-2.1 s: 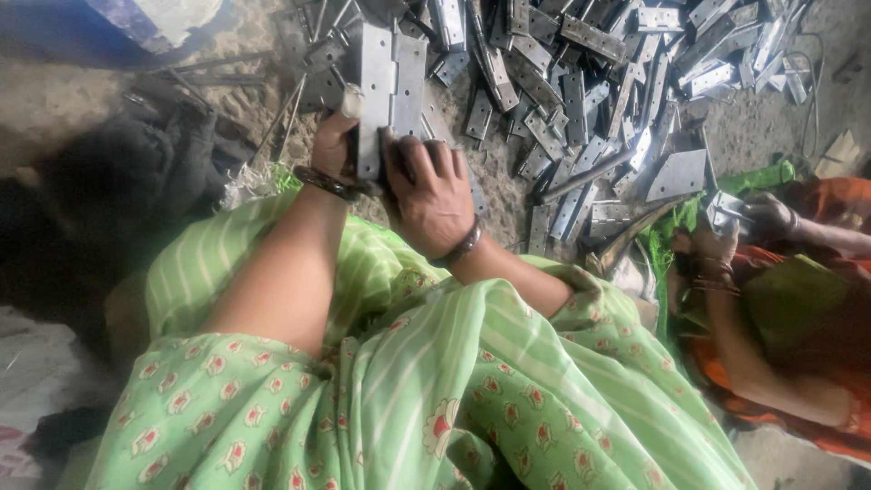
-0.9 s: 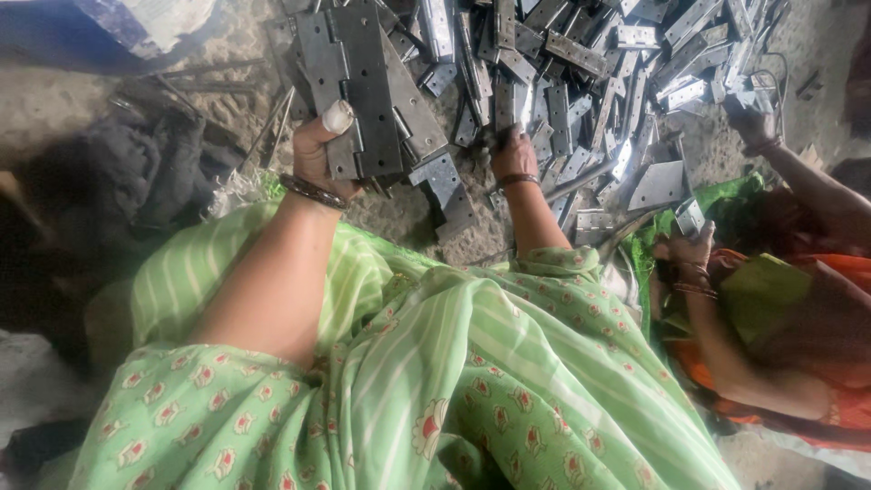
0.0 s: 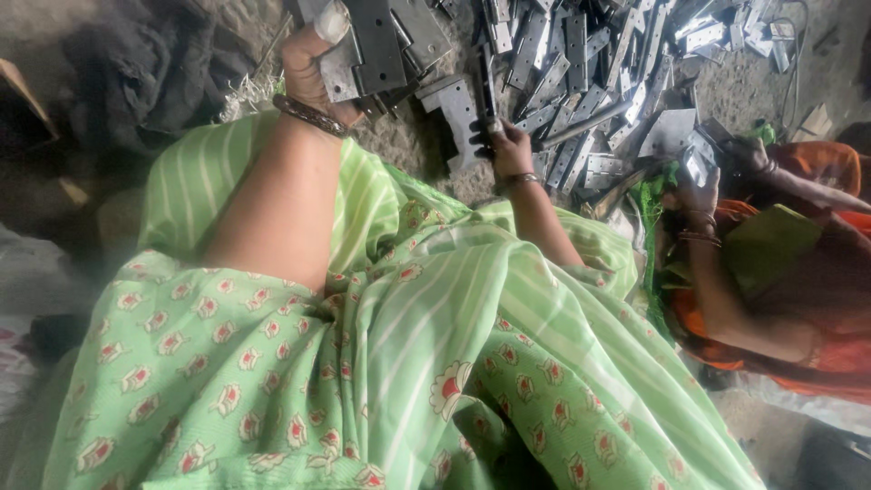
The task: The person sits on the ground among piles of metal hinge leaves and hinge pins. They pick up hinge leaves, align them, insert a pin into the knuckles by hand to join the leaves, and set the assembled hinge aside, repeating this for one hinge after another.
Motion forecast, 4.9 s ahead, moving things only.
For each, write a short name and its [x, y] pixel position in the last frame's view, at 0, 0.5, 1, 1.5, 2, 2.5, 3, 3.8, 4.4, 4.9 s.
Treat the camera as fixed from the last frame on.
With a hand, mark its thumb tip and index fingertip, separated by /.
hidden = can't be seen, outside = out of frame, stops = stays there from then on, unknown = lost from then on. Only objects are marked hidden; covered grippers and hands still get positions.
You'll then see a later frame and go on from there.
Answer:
bundle of steel hinges: [374, 38] [365, 6] [378, 32] [450, 78] [486, 115] [457, 118] [457, 121] [464, 119] [466, 117] [439, 70]
steel hinge: [489, 95] [507, 41] [404, 20] hidden hidden hidden hidden hidden hidden hidden
thick metal rod: [585, 125] [585, 125] [585, 125] [585, 125] [585, 125] [585, 125] [589, 125] [511, 100] [500, 99] [534, 103]
left hand: [335, 19]/[364, 5] [365, 18]/outside [400, 41]/[400, 1] [475, 112]/[473, 79] [496, 150]/[488, 112] [468, 131]/[473, 86] [467, 142]/[476, 93] [473, 141]/[483, 92] [471, 138]/[482, 89] [460, 91]/[448, 42]
right hand: [483, 115]/[470, 112] [535, 63]/[536, 33] [438, 107]/[415, 55] [462, 136]/[481, 50] [476, 151]/[517, 99] [468, 135]/[478, 80] [546, 138]/[577, 133] [499, 172]/[492, 168] [503, 163]/[501, 159] [525, 149]/[514, 159]

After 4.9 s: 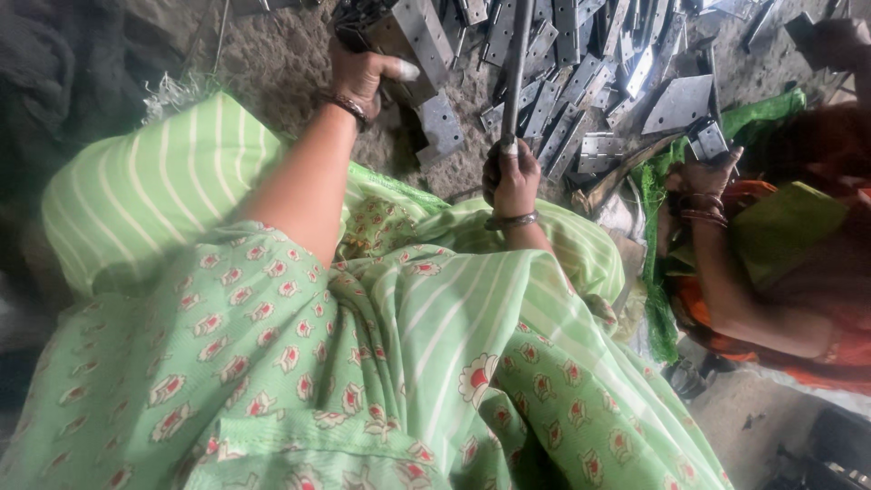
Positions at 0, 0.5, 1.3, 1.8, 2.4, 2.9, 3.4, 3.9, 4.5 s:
bundle of steel hinges: [401, 41] [463, 87] [461, 103] [457, 75] outside hidden hidden hidden hidden
thick metal rod: [517, 75] [600, 102] [559, 62] [525, 48] [486, 33] stops
left hand: [427, 65]/[410, 5] [466, 119]/[471, 53] [470, 99]/[478, 73] [471, 90]/[470, 39] outside unknown
right hand: [510, 129]/[498, 141] [640, 129]/[645, 120] [532, 122]/[532, 117] [489, 86]/[492, 61] [646, 62]/[674, 29] [541, 104]/[546, 82] [511, 104]/[511, 84] [457, 96]/[455, 70] outside

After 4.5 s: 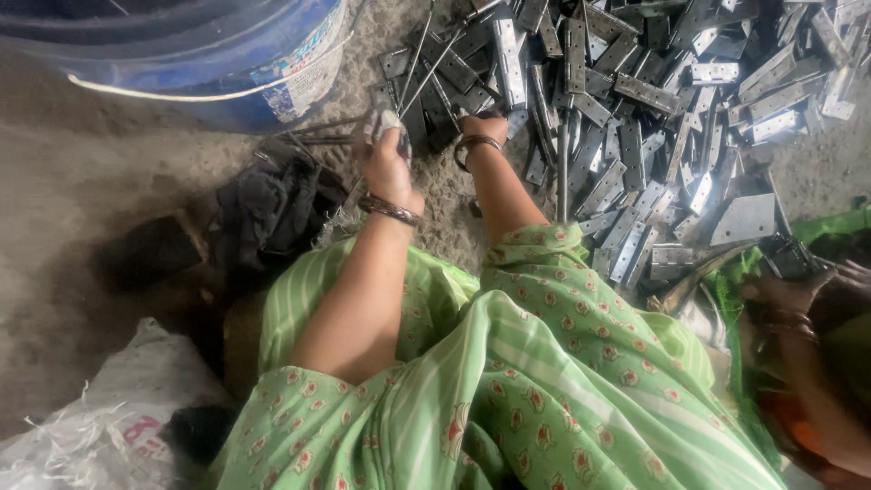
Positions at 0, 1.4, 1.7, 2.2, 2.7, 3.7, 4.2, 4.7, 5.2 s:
stack of steel hinges: hidden [368, 117] [355, 120] [356, 123] [396, 132] [369, 123] [365, 124] [374, 130] [416, 147]
steel hinge: hidden [413, 97] [413, 97] [413, 100] [451, 88] hidden hidden hidden hidden
steel hinge: hidden hidden hidden hidden hidden hidden hidden [464, 133] [518, 202]
left hand: [395, 119]/[370, 100] [378, 120]/[352, 106] [362, 113]/[336, 113] [366, 119]/[336, 111] [398, 115]/[399, 100] [389, 126]/[353, 105] [385, 124]/[349, 105] [383, 128]/[336, 109] [397, 141]/[381, 119]
right hand: [460, 107]/[480, 103] [407, 107]/[424, 95] [415, 114]/[443, 97] [408, 113]/[416, 109] [478, 136]/[474, 125] [381, 131]/[384, 111] [405, 170]/[413, 136] [479, 157]/[468, 130] [524, 236]/[531, 194]

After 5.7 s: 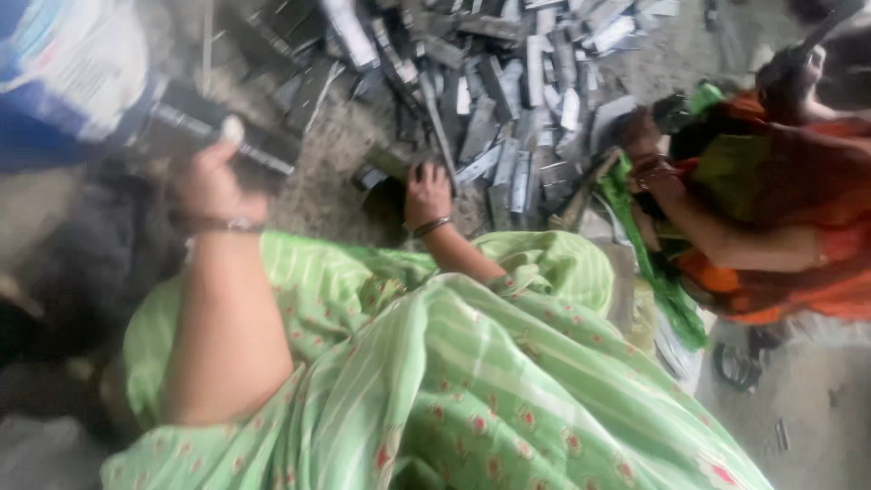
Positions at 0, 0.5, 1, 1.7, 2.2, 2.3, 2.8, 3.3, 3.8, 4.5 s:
stack of steel hinges: [218, 129] [228, 139] [287, 142] [252, 145] [270, 142] [272, 151] [261, 136] [244, 130] [247, 134] [258, 124]
steel hinge: [385, 169] [380, 173] [360, 164] [318, 151] [285, 120] [272, 127] hidden hidden hidden hidden
steel hinge: hidden hidden hidden hidden hidden hidden [446, 100] [453, 101] [424, 123] [412, 159]
left hand: [232, 137]/[213, 106] [235, 134]/[219, 116] [289, 154]/[272, 113] [292, 141]/[238, 106] [251, 139]/[282, 118] [256, 140]/[272, 120] [252, 145]/[246, 90] [246, 136]/[231, 93] [239, 136]/[236, 97] [266, 117]/[250, 89]
right hand: [411, 187]/[413, 154] [400, 195]/[403, 168] [354, 168]/[346, 149] [330, 185]/[340, 156] [315, 161]/[303, 122] [325, 154]/[320, 116] [454, 121]/[468, 113] [451, 120]/[460, 109] [447, 164]/[437, 135] [418, 167]/[422, 156]

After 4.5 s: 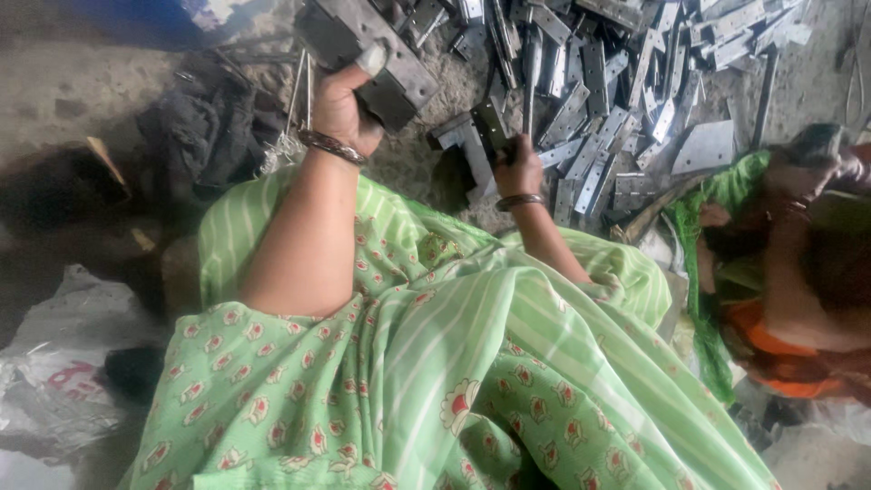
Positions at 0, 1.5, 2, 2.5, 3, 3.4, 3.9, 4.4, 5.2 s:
stack of steel hinges: [365, 57] [356, 78] [356, 76] [359, 72] [357, 74] [355, 74] [367, 72] [387, 66] [371, 66]
steel hinge: hidden [565, 117] [572, 130] [484, 140] [482, 144] [477, 147] [485, 137] [454, 62] hidden
left hand: [375, 53]/[366, 20] [369, 73]/[353, 47] [369, 68]/[353, 40] [371, 56]/[355, 29] [368, 54]/[354, 30] [365, 52]/[354, 31] [379, 54]/[378, 36] [372, 61]/[377, 33] [380, 56]/[362, 30]
right hand: [495, 142]/[503, 132] [538, 137]/[575, 121] [590, 107]/[597, 89] [500, 138]/[483, 131] [491, 148]/[475, 138] [483, 144]/[469, 147] [488, 154]/[486, 146] [473, 112]/[475, 89] [505, 35]/[526, 19]

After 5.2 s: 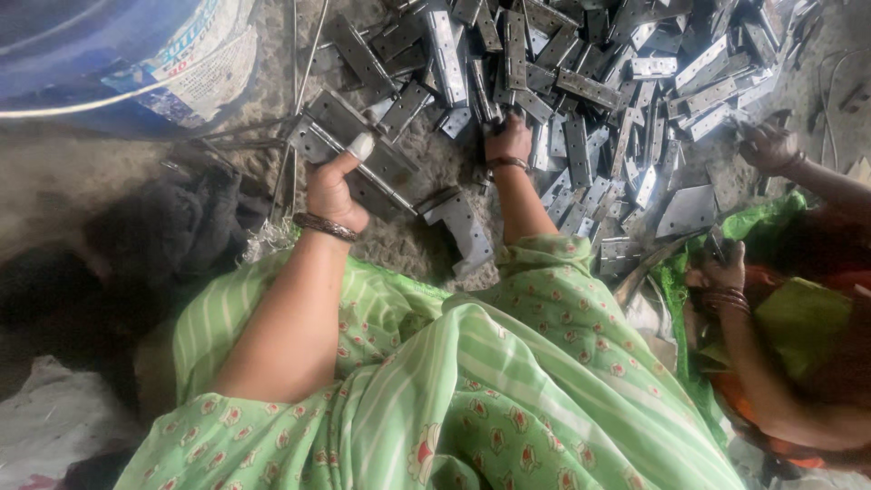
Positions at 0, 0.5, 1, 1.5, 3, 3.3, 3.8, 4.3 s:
stack of steel hinges: [354, 152] [357, 158] [352, 169] [354, 163] [373, 160] [370, 164] stops
steel hinge: [486, 98] [489, 129] [452, 205] [447, 204] hidden hidden hidden hidden
steel hinge: hidden hidden hidden hidden [485, 133] [501, 135] [455, 200] [459, 189]
left hand: [362, 144]/[346, 119] [363, 137]/[354, 117] [360, 140]/[353, 117] [364, 142]/[347, 120] [366, 149]/[376, 126] [363, 150]/[370, 130] stops
right hand: [488, 111]/[508, 95] [495, 134]/[488, 128] [457, 227]/[474, 181] [465, 218]/[470, 190] [477, 160]/[501, 137] [496, 164]/[510, 140] [443, 225]/[480, 170] [450, 208]/[472, 183]

